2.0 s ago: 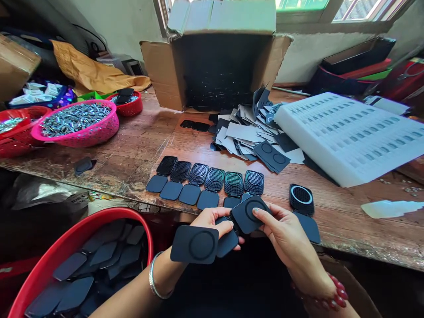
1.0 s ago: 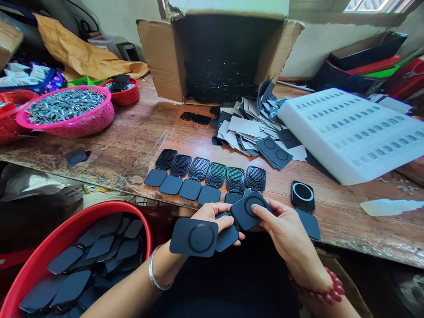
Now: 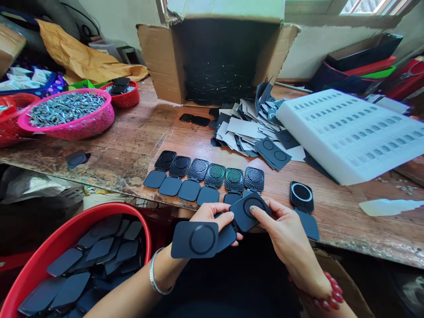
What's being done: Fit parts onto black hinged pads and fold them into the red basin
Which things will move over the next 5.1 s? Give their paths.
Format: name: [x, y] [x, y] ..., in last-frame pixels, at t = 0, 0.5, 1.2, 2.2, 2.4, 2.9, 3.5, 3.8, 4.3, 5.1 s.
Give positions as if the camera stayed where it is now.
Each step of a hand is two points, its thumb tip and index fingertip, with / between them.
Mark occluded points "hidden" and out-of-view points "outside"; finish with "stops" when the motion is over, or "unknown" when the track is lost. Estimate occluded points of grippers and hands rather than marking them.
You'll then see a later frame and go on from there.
black hinged pad: [236, 226] [236, 225] [238, 213] [236, 215] [236, 216] [235, 216] [239, 220] [249, 228] [187, 173] [131, 161]
black hinged pad: [304, 210] [304, 210] [304, 210] [304, 210] [304, 210] [304, 210] [304, 210] [304, 210] [305, 209] [275, 185]
black cover sheet with embossed ring: [250, 212] [249, 210] [242, 204] [244, 200] [243, 200] [243, 201] [247, 204] [258, 211] [193, 159] [137, 152]
black cover sheet with embossed ring: [195, 240] [197, 243] [202, 246] [200, 248] [200, 250] [201, 250] [206, 254] [212, 260] [152, 199] [189, 216]
left hand: [246, 216]/[244, 216] [244, 213]/[244, 215] [245, 207]/[245, 207] [243, 206]/[243, 201] [244, 206]/[244, 201] [247, 207]/[245, 201] [251, 213]/[246, 205] [261, 219]/[257, 213] [193, 165]/[187, 164] [234, 178]/[243, 181]
right hand: [249, 205]/[247, 202] [250, 206]/[250, 209] [248, 215]/[251, 200] [256, 197]/[265, 176] [261, 193]/[262, 178] [263, 192]/[255, 182] [242, 196]/[252, 193] [277, 185]/[267, 203] [312, 199]/[303, 198] [280, 217]/[285, 200]

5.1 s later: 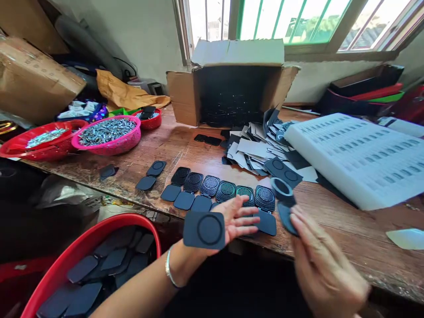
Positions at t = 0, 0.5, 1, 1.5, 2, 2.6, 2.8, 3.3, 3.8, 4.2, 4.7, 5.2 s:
black hinged pad: [286, 205] [231, 193] [239, 209] [253, 248] stops
black cover sheet with embossed ring: [204, 230] [214, 235] [217, 282] [276, 237] [277, 241] [277, 242] [277, 242] [277, 240] [275, 241] [276, 241] [276, 241] [273, 237]
left hand: [246, 195]/[254, 199] [239, 193]/[232, 181] [241, 205]/[237, 198] [258, 241]/[268, 239] [261, 242]/[271, 240] [264, 243]/[271, 241] [263, 242]/[270, 241] [263, 241]/[270, 238] [260, 241]/[268, 238] [261, 241]/[269, 238] [262, 241]/[270, 238] [263, 240]/[270, 232]
right hand: [293, 238]/[295, 219] [231, 229]/[230, 232] [255, 275]/[256, 281] [284, 226]/[285, 235] [284, 228]/[287, 237] [285, 229]/[293, 242] [284, 229]/[293, 243] [284, 226]/[289, 239] [283, 226]/[287, 237] [284, 227]/[291, 242] [283, 227]/[292, 244] [286, 230]/[287, 241]

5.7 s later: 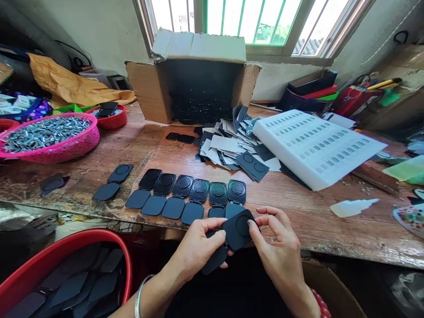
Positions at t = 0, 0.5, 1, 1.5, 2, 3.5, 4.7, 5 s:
black hinged pad: [225, 244] [227, 246] [226, 243] [169, 204] [102, 179] [100, 181] stops
black cover sheet with embossed ring: [238, 230] [239, 231] [240, 228] [180, 187] [108, 169] stops
small white glue bottle: [351, 208] [351, 208] [351, 208] [351, 208] [351, 208] [348, 201] [259, 179] [260, 178]
left hand: [232, 234]/[240, 226] [232, 235]/[239, 226] [234, 233]/[241, 226] [163, 193]/[171, 189] [96, 170]/[94, 175] [248, 236]/[249, 211] [255, 237]/[246, 212] [255, 236]/[246, 211]
right hand: [254, 220]/[255, 227] [252, 221]/[255, 223] [237, 214]/[241, 219] [252, 198]/[247, 212] [249, 206]/[249, 216] [334, 201]/[340, 201] [259, 174]/[265, 185] [258, 174]/[264, 183]

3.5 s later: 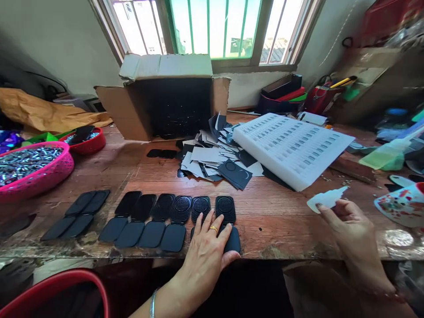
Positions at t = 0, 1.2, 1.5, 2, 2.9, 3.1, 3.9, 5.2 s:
small white glue bottle: [326, 200] [236, 190] [236, 189] [235, 199] [237, 187] [238, 187] [210, 184] [209, 186]
left hand: [235, 253]/[233, 225] [241, 253]/[231, 226] [241, 253]/[231, 224] [240, 252]/[231, 226] [242, 253]/[232, 226] [233, 253]/[223, 219] [198, 249]/[202, 225] [198, 243]/[202, 226]
right hand: [314, 201]/[321, 200] [237, 184]/[247, 193] [236, 184]/[244, 192] [232, 193]/[246, 202] [237, 179]/[252, 190] [240, 177]/[246, 189] [210, 179]/[223, 189] [210, 182]/[221, 188]

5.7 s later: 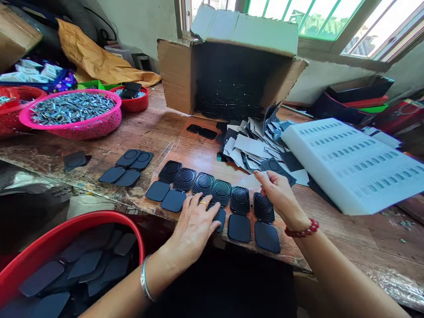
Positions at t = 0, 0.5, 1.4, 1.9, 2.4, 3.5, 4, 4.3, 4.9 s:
small white glue bottle: [254, 182] [245, 175] [235, 172] [248, 178] [228, 165] [210, 162] [222, 170] [212, 162] [204, 160]
left hand: [216, 220]/[219, 205] [220, 222]/[220, 206] [220, 222]/[220, 205] [215, 216]/[216, 197] [203, 210]/[204, 196] [203, 209]/[204, 196] [201, 210]/[201, 190] [187, 199]/[186, 189] [187, 201]/[187, 191]
right hand: [255, 171]/[264, 185] [241, 170]/[253, 180] [230, 168]/[239, 176] [247, 169]/[256, 181] [224, 160]/[235, 170] [205, 160]/[215, 165] [224, 160]/[235, 171] [209, 154]/[219, 165] [201, 156]/[211, 163]

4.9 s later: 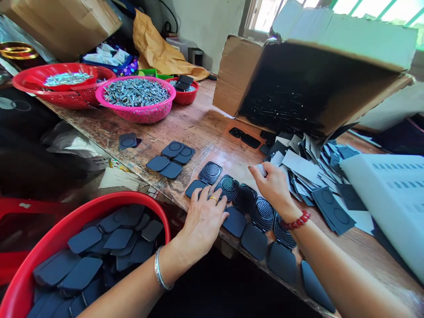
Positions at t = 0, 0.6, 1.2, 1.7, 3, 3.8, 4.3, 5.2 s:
small white glue bottle: [253, 172] [236, 175] [257, 175] [235, 165] [212, 158] [244, 169] [364, 241] outside
left hand: [225, 210]/[226, 199] [227, 211]/[226, 200] [228, 212]/[227, 197] [207, 195]/[209, 186] [207, 194]/[209, 186] [207, 192]/[210, 186] [209, 187]/[207, 182] [304, 250]/[287, 235]
right hand: [251, 167]/[262, 178] [235, 168]/[247, 178] [257, 166]/[268, 179] [238, 152]/[246, 164] [211, 154]/[219, 160] [249, 154]/[250, 167] [356, 255]/[340, 235] outside

